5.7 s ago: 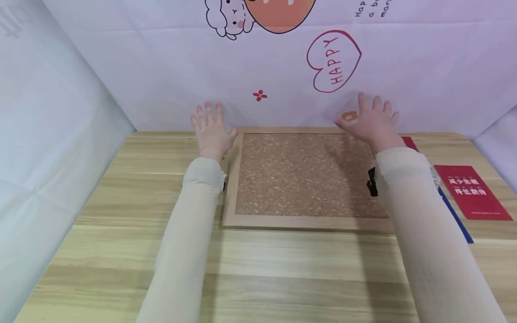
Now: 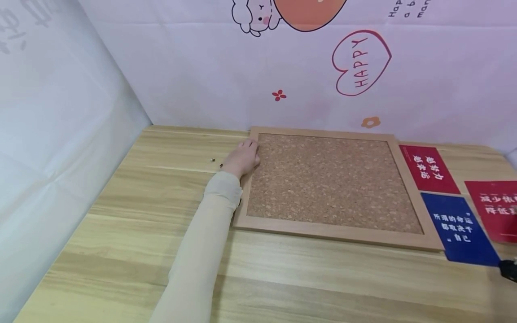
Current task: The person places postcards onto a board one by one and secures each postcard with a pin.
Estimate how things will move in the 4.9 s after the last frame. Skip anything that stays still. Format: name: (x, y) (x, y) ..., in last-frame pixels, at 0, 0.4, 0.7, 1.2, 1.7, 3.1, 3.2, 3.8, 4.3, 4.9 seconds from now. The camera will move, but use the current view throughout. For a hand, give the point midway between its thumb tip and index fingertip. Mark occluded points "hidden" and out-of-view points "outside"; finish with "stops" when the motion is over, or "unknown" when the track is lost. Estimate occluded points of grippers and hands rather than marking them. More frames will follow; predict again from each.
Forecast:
red postcard reading 减少依赖 降低期待: hidden hidden hidden (455, 176) hidden (352, 170) (345, 170) (327, 174) (316, 180) (304, 181)

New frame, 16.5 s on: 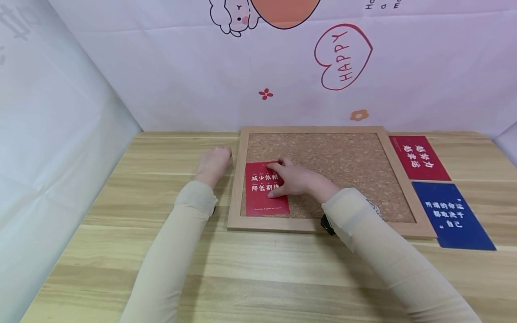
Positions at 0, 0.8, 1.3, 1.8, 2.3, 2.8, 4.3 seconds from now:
left hand: (234, 159) (236, 158) (236, 158) (237, 158) (240, 158) (249, 157) (265, 166)

